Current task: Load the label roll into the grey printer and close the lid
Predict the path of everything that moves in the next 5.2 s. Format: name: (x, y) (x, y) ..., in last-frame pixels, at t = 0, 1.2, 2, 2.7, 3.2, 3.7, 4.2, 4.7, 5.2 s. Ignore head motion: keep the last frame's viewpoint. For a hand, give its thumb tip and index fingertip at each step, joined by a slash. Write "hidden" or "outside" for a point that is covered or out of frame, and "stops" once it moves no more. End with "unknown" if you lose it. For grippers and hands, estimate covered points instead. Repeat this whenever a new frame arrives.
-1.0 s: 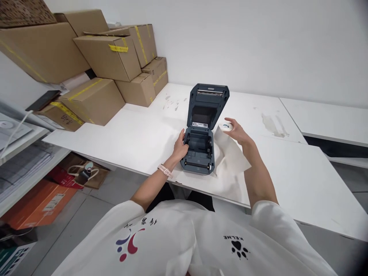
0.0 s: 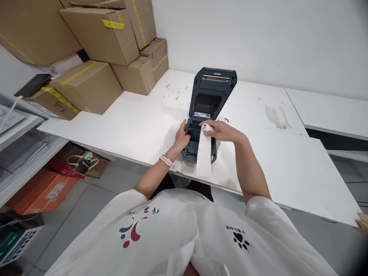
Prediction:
grey label printer with hinged lid: (204, 117) (203, 119) (204, 118) (203, 120) (203, 136) (203, 137) (204, 138) (203, 136) (204, 129)
small narrow white label roll: (206, 129) (197, 139) stops
left hand: (189, 138)/(186, 120) (193, 137)/(188, 121) (197, 140)/(186, 126) (201, 157)/(184, 142) (179, 142)/(175, 135) (196, 148)/(187, 136) (202, 164)/(198, 173) (181, 148)/(183, 156) (189, 137)/(186, 129)
right hand: (206, 133)/(201, 126) (196, 160)/(189, 155) (194, 166)/(190, 155) (234, 70)/(229, 68) (214, 144)/(206, 144) (210, 149)/(203, 145) (211, 149)/(203, 143) (200, 150)/(201, 146) (218, 124)/(231, 101)

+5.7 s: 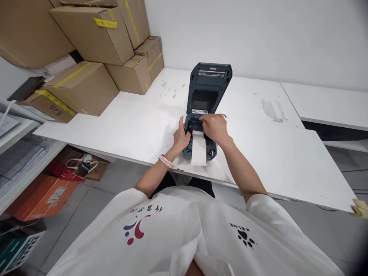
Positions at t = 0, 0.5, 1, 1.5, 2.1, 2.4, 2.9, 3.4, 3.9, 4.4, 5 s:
grey label printer with hinged lid: (201, 114) (201, 115) (201, 115) (201, 116) (201, 108) (200, 114) (200, 114) (200, 115) (201, 117) (202, 133) (203, 132)
large wide white label roll: (223, 118) (223, 118) (223, 118) (222, 119) (200, 121) (197, 129) stops
small narrow white label roll: (198, 134) (206, 135) (233, 136) stops
left hand: (191, 133)/(183, 117) (187, 133)/(181, 117) (187, 132)/(182, 117) (188, 131)/(182, 117) (187, 133)/(182, 117) (187, 133)/(182, 118) (186, 132)/(188, 122) (192, 140)/(187, 130) (193, 147)/(184, 134) (178, 141)/(172, 131) (201, 126)/(196, 111)
right hand: (206, 119)/(200, 119) (206, 139)/(199, 133) (232, 139)/(233, 133) (218, 125)/(221, 114) (202, 131)/(199, 116) (194, 137)/(192, 126) (194, 157)/(188, 146) (193, 159)/(188, 148) (233, 78)/(229, 64) (220, 138)/(208, 134) (208, 126)/(206, 116)

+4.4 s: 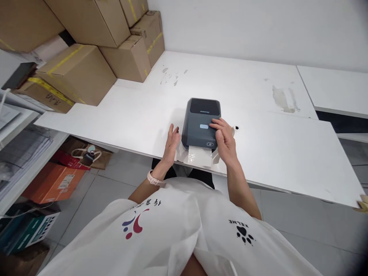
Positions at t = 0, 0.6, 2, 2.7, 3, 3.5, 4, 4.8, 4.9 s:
grey label printer with hinged lid: (203, 123) (204, 123) (202, 124) (203, 124) (206, 111) (203, 102) stops
large wide white label roll: (201, 120) (201, 120) (201, 120) (201, 120) (201, 120) (201, 120) (199, 120) (232, 106) (229, 108)
left hand: (177, 132)/(172, 122) (203, 116)/(198, 100) (182, 147)/(183, 153) (183, 136)/(184, 125) (187, 116)/(187, 106) (188, 124)/(186, 108) stops
right hand: (222, 130)/(210, 125) (210, 116)/(208, 105) (205, 129)/(217, 110) (219, 138)/(225, 124) (229, 111)/(241, 89) (213, 89)/(227, 69) (196, 128)/(191, 105) (226, 108)/(235, 94) (225, 110)/(234, 96)

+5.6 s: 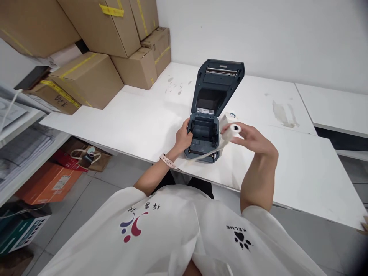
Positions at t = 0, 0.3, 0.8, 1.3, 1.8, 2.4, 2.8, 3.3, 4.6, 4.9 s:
grey label printer with hinged lid: (206, 114) (205, 114) (205, 115) (205, 115) (205, 115) (205, 127) (205, 134) (205, 136) (205, 134) (207, 124)
small narrow white label roll: (234, 130) (198, 132) (200, 133) stops
left hand: (189, 134)/(189, 119) (189, 134)/(190, 119) (191, 133)/(191, 119) (193, 133)/(190, 120) (196, 134)/(189, 121) (174, 140)/(175, 133) (195, 139)/(186, 130) (188, 148)/(184, 147) (186, 144)/(185, 134) (192, 130)/(190, 118)
right hand: (225, 138)/(220, 132) (202, 132)/(199, 130) (201, 150)/(195, 144) (195, 157)/(191, 147) (209, 149)/(205, 138) unknown

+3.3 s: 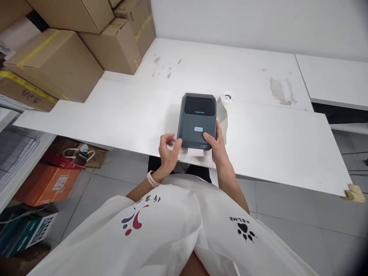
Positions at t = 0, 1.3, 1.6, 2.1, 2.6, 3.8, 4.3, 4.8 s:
grey label printer with hinged lid: (199, 122) (198, 121) (200, 109) (199, 99) (198, 98) stops
large wide white label roll: (227, 100) (227, 100) (227, 100) (227, 100) (227, 100) (227, 100) (227, 100) (210, 108)
small narrow white label roll: (195, 122) (195, 122) (195, 122) (195, 122) (194, 121) (239, 122) stops
left hand: (181, 138)/(177, 136) (179, 134)/(178, 123) (184, 117)/(181, 104) (190, 120)/(182, 104) (184, 121)/(183, 104) (181, 120)/(180, 105) stops
right hand: (204, 132)/(215, 117) (210, 131)/(218, 115) (223, 111)/(235, 89) (208, 86)/(225, 61) (197, 107)/(198, 110) (235, 126)/(238, 119) (225, 108)/(228, 92) unknown

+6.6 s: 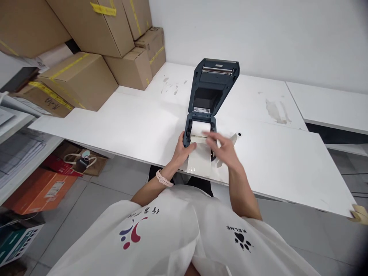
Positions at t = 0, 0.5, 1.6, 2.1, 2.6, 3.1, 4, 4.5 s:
grey label printer with hinged lid: (202, 113) (205, 115) (203, 133) (203, 133) (203, 134) (203, 135) (204, 112) (203, 111)
left hand: (194, 140)/(185, 129) (188, 144)/(182, 134) (187, 146)/(180, 138) (202, 164)/(195, 170) (183, 147)/(181, 142) (181, 143)/(183, 135) (188, 132)/(186, 125) (188, 132)/(188, 125)
right hand: (207, 137)/(204, 129) (252, 86)/(226, 83) (210, 143)/(219, 132) (209, 140)/(220, 126) (208, 139)/(219, 123) (223, 145)/(220, 137) (213, 107)/(216, 94) (200, 135)/(193, 116)

